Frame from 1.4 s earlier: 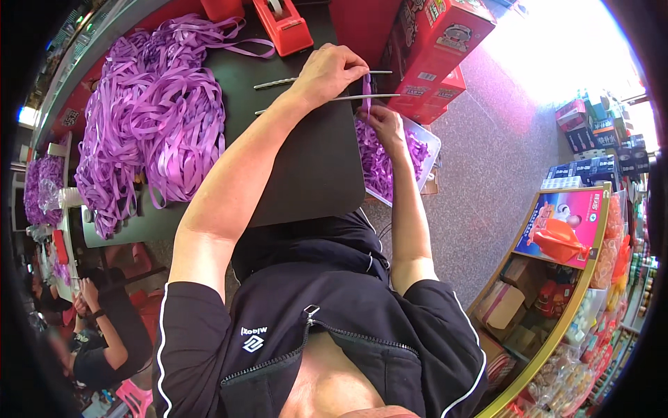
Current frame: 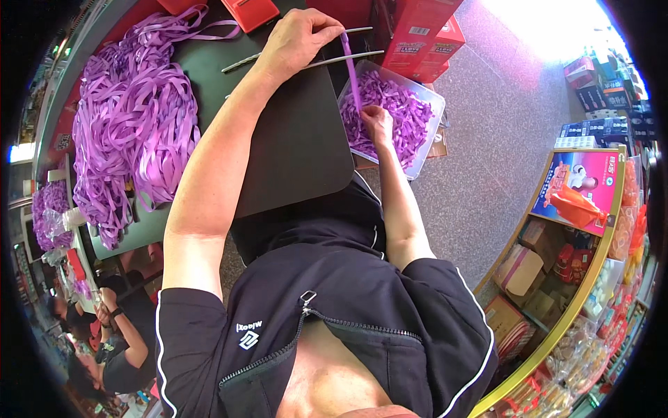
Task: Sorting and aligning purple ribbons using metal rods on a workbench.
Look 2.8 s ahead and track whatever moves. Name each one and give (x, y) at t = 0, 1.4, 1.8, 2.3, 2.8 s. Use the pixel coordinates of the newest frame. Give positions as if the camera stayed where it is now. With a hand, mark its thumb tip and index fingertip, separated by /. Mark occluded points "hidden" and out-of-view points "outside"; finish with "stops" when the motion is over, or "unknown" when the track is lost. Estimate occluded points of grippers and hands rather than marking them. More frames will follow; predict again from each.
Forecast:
purple ribbon strip: (352, 73) (350, 76) (349, 82) (360, 115) (369, 142)
right hand: (364, 113)/(367, 110) (356, 123)/(361, 119) (353, 137)/(353, 131) (373, 198)/(372, 191) (378, 247)/(374, 249)

